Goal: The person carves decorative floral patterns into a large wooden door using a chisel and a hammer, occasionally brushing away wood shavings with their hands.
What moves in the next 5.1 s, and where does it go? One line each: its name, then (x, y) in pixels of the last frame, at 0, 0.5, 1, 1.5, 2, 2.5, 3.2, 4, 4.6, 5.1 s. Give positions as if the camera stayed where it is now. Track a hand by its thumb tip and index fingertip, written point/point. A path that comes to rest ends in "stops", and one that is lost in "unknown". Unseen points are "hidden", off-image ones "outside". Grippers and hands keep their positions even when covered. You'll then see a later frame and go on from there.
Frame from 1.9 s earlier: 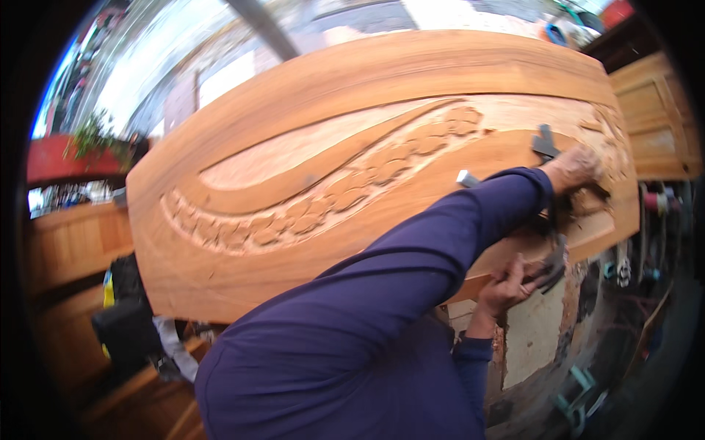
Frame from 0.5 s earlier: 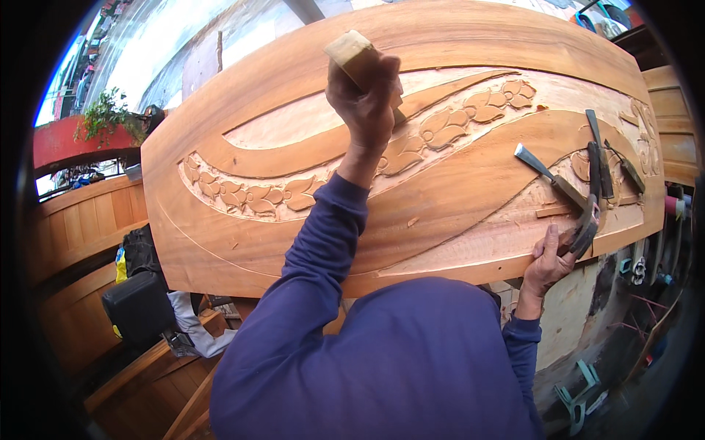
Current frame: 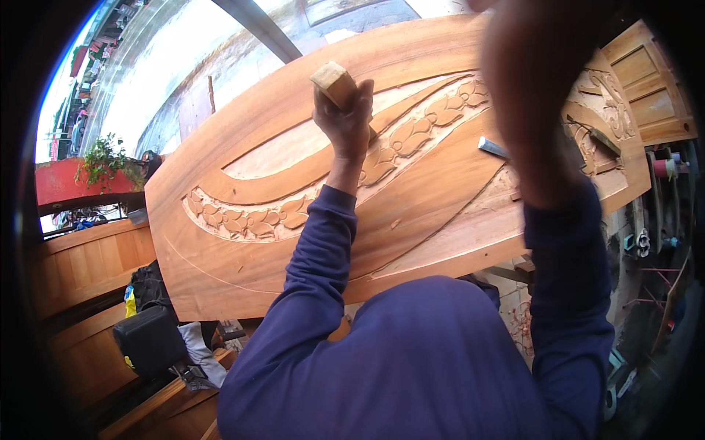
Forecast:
claw hammer: (512, 153) (402, 71) (577, 30) (350, 67) (514, 66) (349, 55) (497, 53) (409, 50) (565, 29) (358, 45)
wide chisel with square wooden handle: (342, 93) (334, 105) (341, 89) (339, 87) (338, 85) (340, 82) (344, 78) (348, 81) (355, 69) (342, 83)
left hand: (368, 84)/(351, 82) (358, 93)/(343, 86) (364, 79)/(352, 81) (379, 79)/(354, 68) (357, 76)/(348, 77) (373, 75)/(355, 65) (366, 68)/(355, 72) (367, 76)/(353, 72) (378, 62)/(365, 64) (387, 65)/(369, 62)
right hand: (453, 9)/outside (438, 90)/(399, 50) (520, 48)/outside (407, 69)/(354, 47) (516, 104)/(517, 38) (394, 58)/(353, 30) (502, 88)/(501, 19) (449, 70)/(417, 27) (532, 40)/outside (419, 35)/(385, 17)

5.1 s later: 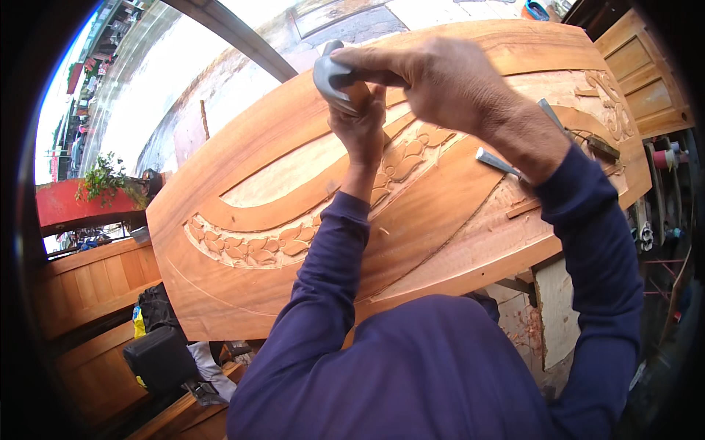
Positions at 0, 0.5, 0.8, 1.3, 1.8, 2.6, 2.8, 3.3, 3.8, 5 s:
claw hammer: (344, 75) (452, 123) (483, 236) (476, 242) (471, 246) (480, 240) (481, 239) (486, 233) (482, 238) (512, 266)
wide chisel with square wooden handle: (332, 112) (318, 132) (262, 207) (271, 268) (272, 273) (281, 278) (282, 277) (287, 275) (279, 278) (501, 179)
chisel with dark round handle: (498, 164) (498, 164) (498, 164) (498, 164) (498, 164) (498, 164) (498, 164) (498, 164) (498, 164) (548, 190)
left hand: (377, 87)/(359, 85) (333, 118)/(320, 108) (278, 201)/(254, 197) (296, 250)/(266, 239) (298, 250)/(274, 241) (316, 268)/(296, 253) (316, 267)/(297, 252) (319, 266)/(302, 249) (313, 266)/(298, 249) (530, 185)/(544, 171)
right hand: (407, 58)/(370, 42) (480, 151)/(469, 109) (488, 260)/(499, 225) (489, 246)/(499, 221) (498, 238)/(507, 217) (510, 217)/(516, 210) (511, 216)/(519, 208) (517, 212)/(524, 206) (513, 220)/(513, 215) (565, 201)/(567, 186)

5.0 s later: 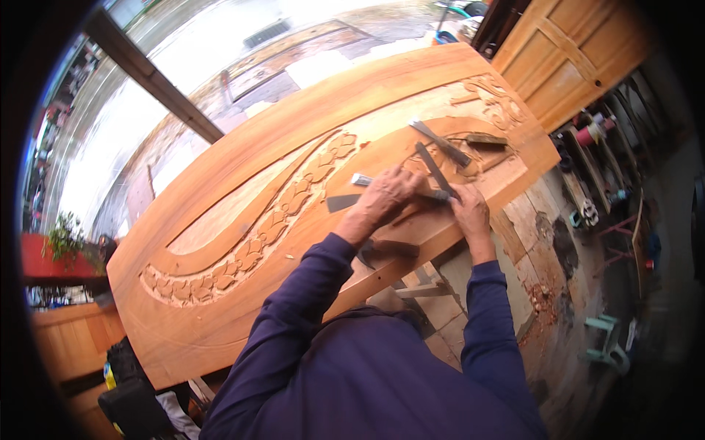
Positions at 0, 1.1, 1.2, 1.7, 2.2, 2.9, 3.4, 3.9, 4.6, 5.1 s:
claw hammer: (383, 250) (383, 250) (383, 250) (383, 250) (383, 250) (353, 255) (354, 250) (360, 249) (372, 323) (348, 405)
wide chisel with square wooden handle: (380, 195) (414, 164) (411, 153) (402, 159) (391, 162) stops
chisel with dark round handle: (432, 194) (440, 127) (436, 135) (415, 164) stops
thin chisel with black handle: (435, 170) hidden hidden (430, 142) (434, 152) stops
left hand: (409, 193)/(419, 178) (431, 130)/(403, 114) (416, 125)/(384, 116) (393, 141)/(358, 125) (363, 220)/(349, 194) (267, 316)/(250, 303) (243, 305)/(226, 288) (242, 306)/(226, 290) (242, 305)/(228, 291) (243, 304)/(233, 292)
right hand: (455, 198)/(454, 185) (439, 113)/(432, 115) (424, 121)/(425, 123) (422, 155)/(427, 140) (417, 240)/(423, 220) (383, 239)/(388, 223) (389, 240)/(393, 226) (394, 244)/(401, 229) (396, 313)/(401, 290) (374, 348)/(382, 344)

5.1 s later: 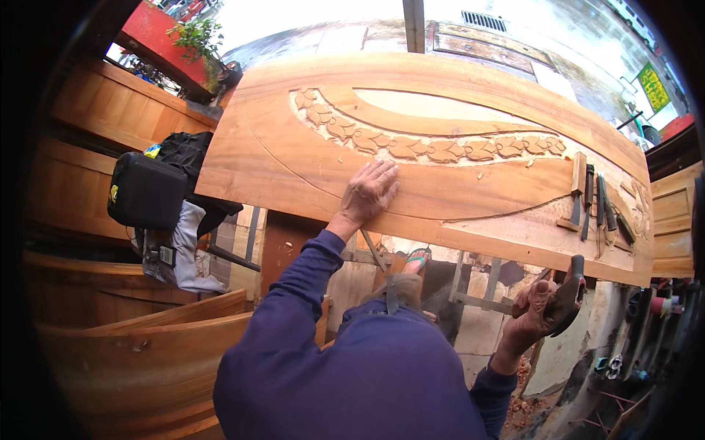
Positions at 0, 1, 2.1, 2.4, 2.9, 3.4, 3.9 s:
claw hammer: (567, 295) (526, 199) (531, 203) (531, 202) (532, 204) stops
right hand: (551, 282)/(545, 288) (513, 208)/(536, 199) stops

